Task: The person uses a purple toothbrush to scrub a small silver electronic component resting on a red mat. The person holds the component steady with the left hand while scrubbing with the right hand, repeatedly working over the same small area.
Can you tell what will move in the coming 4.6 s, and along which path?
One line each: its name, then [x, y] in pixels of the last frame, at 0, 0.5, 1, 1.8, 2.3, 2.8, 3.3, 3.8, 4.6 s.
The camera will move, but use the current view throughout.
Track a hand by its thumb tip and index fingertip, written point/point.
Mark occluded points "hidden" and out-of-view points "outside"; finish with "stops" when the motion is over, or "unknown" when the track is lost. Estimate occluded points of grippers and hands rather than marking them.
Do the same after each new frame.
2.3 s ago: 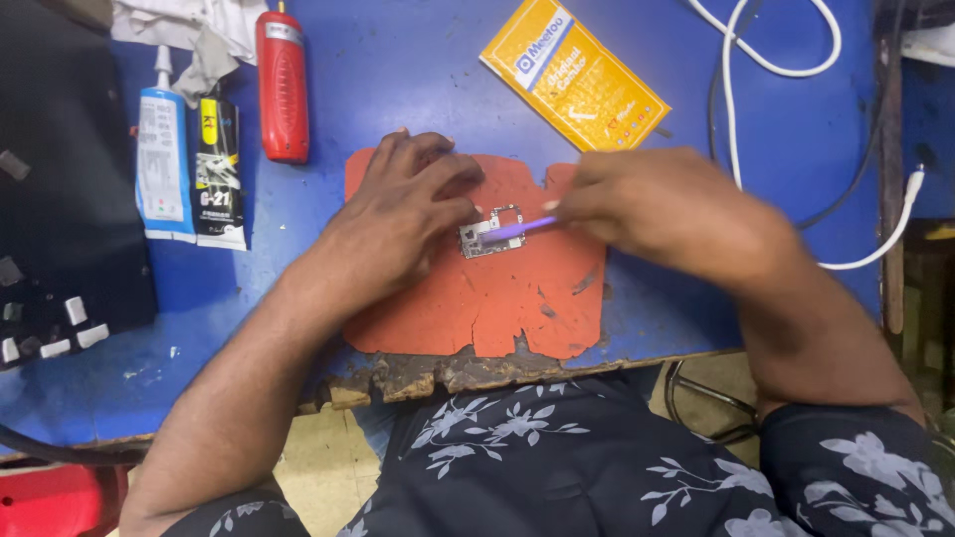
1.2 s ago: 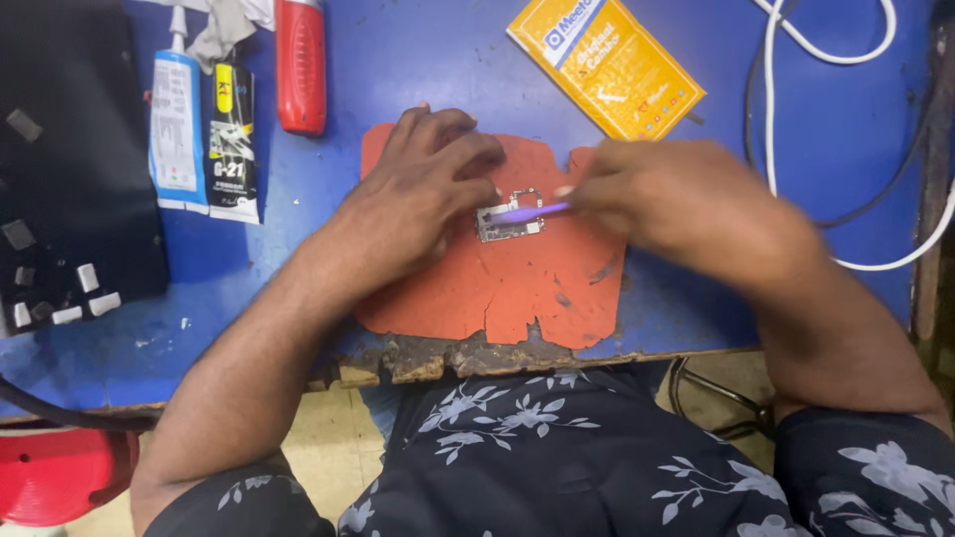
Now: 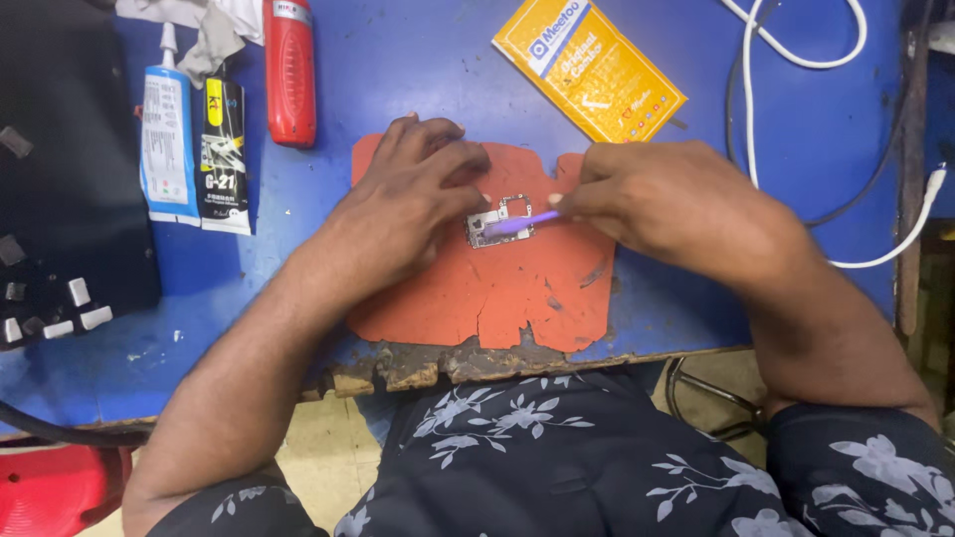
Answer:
purple toothbrush: [528, 221] [503, 233] [532, 222] [502, 231] [523, 219] [506, 230] stops
right hand: [582, 224]/[566, 215] [574, 234]/[554, 224] [585, 224]/[565, 213] [569, 236]/[542, 221] [578, 220]/[551, 208] [580, 238]/[549, 223] stops

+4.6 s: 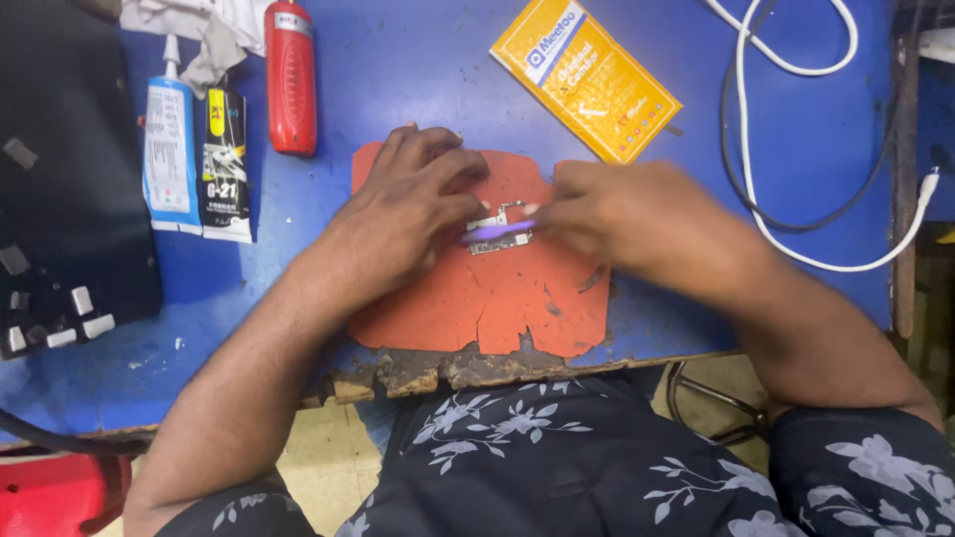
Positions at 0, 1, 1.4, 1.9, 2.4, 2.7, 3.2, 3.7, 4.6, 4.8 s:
purple toothbrush: [503, 230] [493, 231] [494, 231] [511, 227] [498, 231] [536, 180] [534, 189] [507, 222] [505, 232] [516, 214]
left hand: [457, 226]/[479, 213] [448, 225]/[476, 212] [454, 224]/[482, 210] [447, 225]/[479, 209] [454, 223]/[482, 209] [436, 232]/[480, 208] [473, 246]/[476, 214] [443, 234]/[473, 220] stops
right hand: [566, 237]/[542, 223] [563, 243]/[544, 228] [560, 239]/[544, 227] [565, 234]/[538, 220] [563, 237]/[546, 223] [608, 167]/[580, 159] [582, 178]/[569, 161] [571, 197]/[562, 195] [557, 194]/[548, 186] [558, 192]/[554, 181]

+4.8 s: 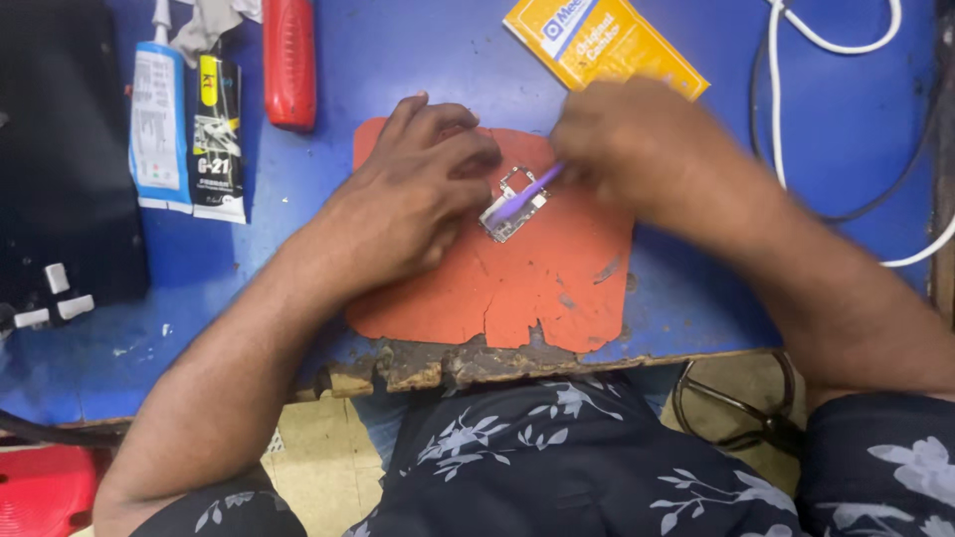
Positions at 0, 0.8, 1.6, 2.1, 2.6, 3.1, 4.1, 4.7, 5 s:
purple toothbrush: [527, 195] [532, 186] [526, 196] [513, 214] [530, 187] [542, 176] [521, 201] [528, 193] [516, 210]
right hand: [573, 172]/[570, 159] [576, 158]/[579, 156] [578, 175]/[576, 166] [583, 176]/[577, 173] [588, 163]/[586, 159] [584, 155]/[593, 148] [585, 179]/[577, 162] [587, 173]/[582, 163] [578, 179]/[578, 168]

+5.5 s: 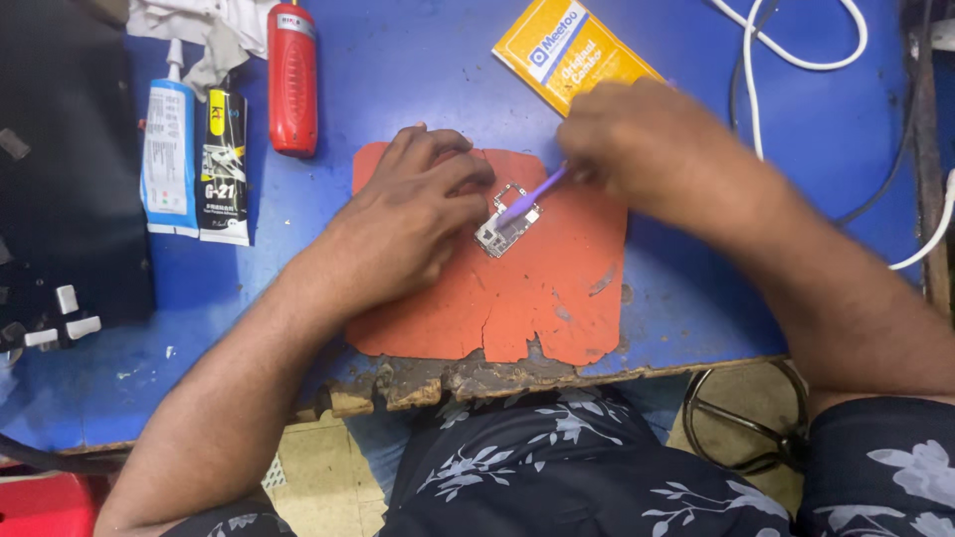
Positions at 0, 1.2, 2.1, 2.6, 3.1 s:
purple toothbrush: [533, 197] [530, 200] [532, 202] [517, 225] [509, 229]
right hand: [573, 179]/[579, 172] [579, 181]/[578, 172] [573, 179]/[576, 175] [572, 207]/[559, 195] [572, 208]/[567, 196]

